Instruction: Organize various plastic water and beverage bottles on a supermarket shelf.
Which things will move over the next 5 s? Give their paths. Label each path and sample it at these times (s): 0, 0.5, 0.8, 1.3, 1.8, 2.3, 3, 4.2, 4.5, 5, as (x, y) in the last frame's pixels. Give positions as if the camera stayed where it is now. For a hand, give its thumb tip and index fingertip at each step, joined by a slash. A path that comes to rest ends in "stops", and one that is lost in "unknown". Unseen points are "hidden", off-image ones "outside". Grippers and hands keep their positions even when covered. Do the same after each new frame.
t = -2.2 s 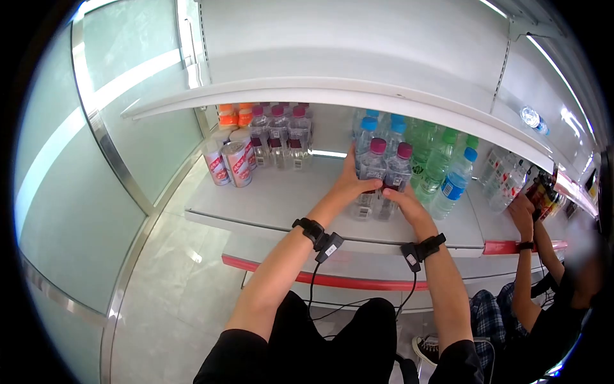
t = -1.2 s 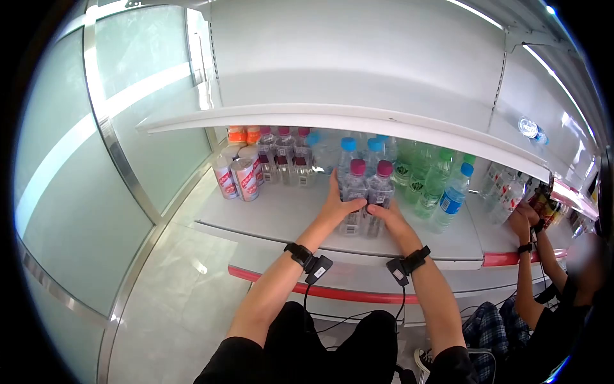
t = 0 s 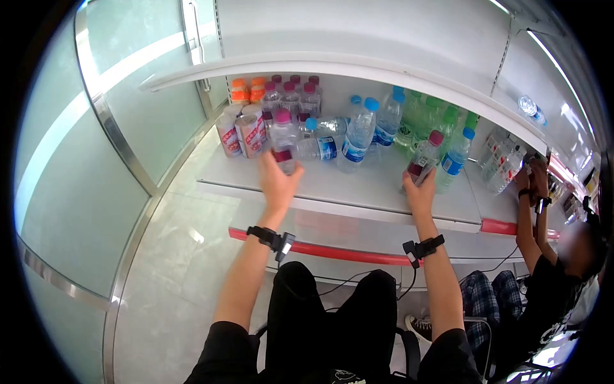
clear bottle with magenta cap: (283, 141) (264, 141) stops
water bottle with blue cap and label: (317, 149) (317, 149) (317, 149) (321, 154) (332, 155) (333, 160) (354, 150) (342, 150) stops
water bottle with blue cap and label: (359, 134) (359, 134) (359, 134) (372, 144) (380, 144) (375, 144) (369, 119) (382, 135) stops
water bottle with blue cap and label: (328, 126) (328, 126) (328, 126) (328, 126) (328, 126) (328, 126) (328, 126) (336, 113) (339, 103) (335, 100)
left hand: (299, 161)/(277, 148) (276, 153)/(242, 144) (319, 187)/(317, 171) (319, 166)/(301, 144) (331, 168)/(313, 150) (326, 180)/(321, 154) (347, 153)/(349, 140) (342, 106)/(334, 98) (346, 93)/(336, 79) (342, 107)/(328, 93)
right hand: (405, 171)/(419, 164) (411, 175)/(442, 163) (360, 163)/(384, 140) (354, 157)/(381, 139) (363, 158)/(392, 142) (365, 164)/(387, 143) (354, 168)/(369, 144) (351, 171)/(364, 150) stops

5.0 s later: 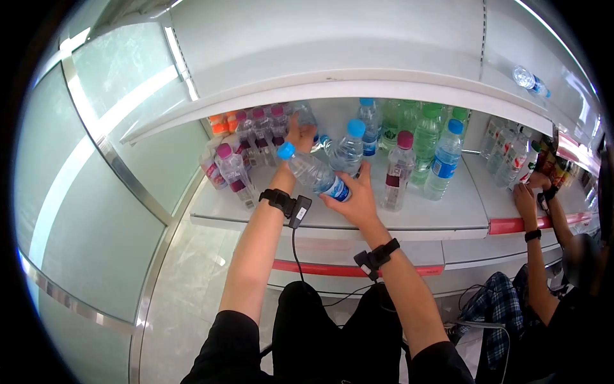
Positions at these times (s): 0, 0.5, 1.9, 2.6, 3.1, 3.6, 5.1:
water bottle with blue cap and label: (315, 173) (313, 174) (289, 183) (306, 192) (298, 195) (303, 196) (303, 197)
water bottle with blue cap and label: (349, 149) (347, 150) (264, 155) (285, 158) (277, 159) (281, 161) (282, 161)
water bottle with blue cap and label: (330, 147) (330, 147) (335, 157) (332, 152) (333, 132) (329, 117) (326, 121)
left hand: (313, 124)/(298, 111) (310, 126)/(308, 117) (307, 186)/(282, 168) (307, 193)/(295, 173) (298, 195)/(290, 174) (298, 195)/(293, 176) (303, 197)/(295, 176)
right hand: (323, 196)/(335, 170) (324, 196)/(334, 170) (337, 182)/(345, 160) (341, 168)/(344, 157) (328, 155)/(350, 142) (322, 136)/(343, 123) (349, 138)/(362, 130)

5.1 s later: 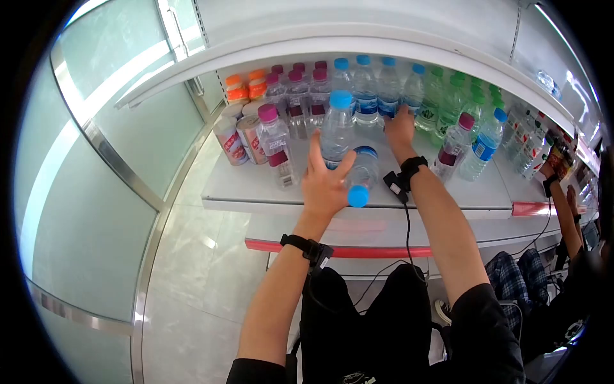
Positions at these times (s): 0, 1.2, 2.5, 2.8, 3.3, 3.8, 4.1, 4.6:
water bottle with blue cap and label: (362, 173) (367, 179) (406, 97) (411, 94) (420, 108) (415, 102) stops
water bottle with blue cap and label: (337, 131) (335, 130) (335, 130) (335, 130) (336, 134) (341, 129) (342, 117) (365, 97)
water bottle with blue cap and label: (413, 92) (426, 81) stops
left hand: (359, 173)/(355, 149) (360, 173)/(354, 149) (347, 170)/(352, 148) (347, 168)/(354, 149) (346, 168)/(328, 135) (346, 161)/(325, 138) (354, 144)/(330, 127) (366, 121)/(352, 102)
right hand: (386, 113)/(399, 106) (373, 181)/(362, 147) (391, 110)/(415, 109) (394, 108)/(418, 108) (395, 140)/(431, 125) (399, 128)/(417, 115) stops

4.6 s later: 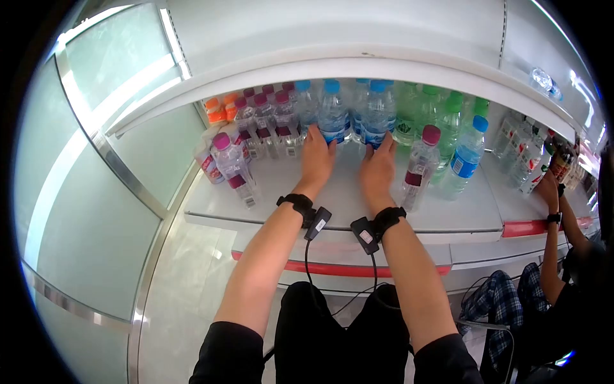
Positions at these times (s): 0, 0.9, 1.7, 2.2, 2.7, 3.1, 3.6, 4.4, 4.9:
clear bottle with magenta cap: (233, 170) (238, 163) (306, 137) (304, 128) (303, 131) (299, 132) (246, 165) (254, 159) (252, 158)
water bottle with blue cap and label: (332, 114) (354, 129) (360, 140) (359, 141) (350, 143) (336, 151) (349, 144) (312, 121) (312, 112)
left hand: (334, 139)/(318, 121) (260, 177)/(228, 169) (322, 158)/(291, 141) (320, 153)/(290, 139) (319, 153)/(291, 141) (311, 161)/(291, 147) (265, 185)/(243, 176) stops
right hand: (370, 143)/(389, 127) (363, 142)/(396, 125) (354, 153)/(386, 132) (353, 154)/(390, 131) (344, 155)/(367, 124) (327, 161)/(347, 134) (332, 149)/(365, 133) (306, 143)/(328, 121) (307, 135)/(332, 117)

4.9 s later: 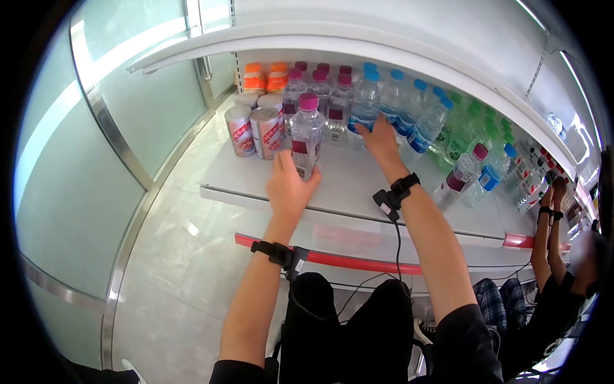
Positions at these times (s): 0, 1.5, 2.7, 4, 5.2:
clear bottle with magenta cap: (305, 136) (305, 137) (306, 138) (365, 130) (361, 126)
clear bottle with magenta cap: (461, 174) (461, 174) (461, 174) (394, 135) (387, 131)
water bottle with blue cap and label: (428, 128) (394, 114) (400, 98) stops
water bottle with blue cap and label: (364, 104) (367, 88) stops
left hand: (315, 167)/(291, 153) (314, 166)/(291, 153) (314, 167)/(292, 152) (353, 158)/(348, 141) (351, 160)/(345, 131)
right hand: (354, 125)/(378, 113) (384, 132)/(406, 123) (380, 151)/(415, 129) (388, 150)/(395, 140) (378, 153)/(390, 144)

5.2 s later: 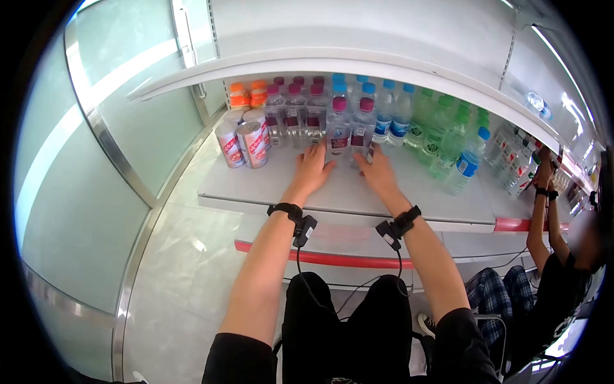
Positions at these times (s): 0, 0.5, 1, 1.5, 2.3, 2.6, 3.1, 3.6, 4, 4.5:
clear bottle with magenta cap: (295, 114) (295, 114) (303, 119) (329, 166) (301, 137) (314, 128) stops
clear bottle with magenta cap: (275, 114) (275, 114) (275, 114) (275, 114) (275, 114) (275, 114) (275, 114) (279, 118) (286, 139) (395, 172)
left hand: (332, 161)/(324, 135) (316, 137)/(311, 122) (300, 94)/(298, 81) (325, 130)/(308, 111) (312, 153)/(294, 147) (317, 149)/(301, 138) (309, 151)/(304, 138) (275, 92)/(276, 82) (278, 108)/(278, 90) (397, 162)/(397, 139)
right hand: (355, 152)/(367, 143) (388, 170)/(396, 159) (385, 171)/(393, 162) (384, 180)/(393, 164) (396, 185)/(400, 174) (391, 191)/(396, 181) (390, 192)/(396, 181) (390, 194)/(396, 182) (390, 191)/(397, 179) (374, 184)/(393, 160)

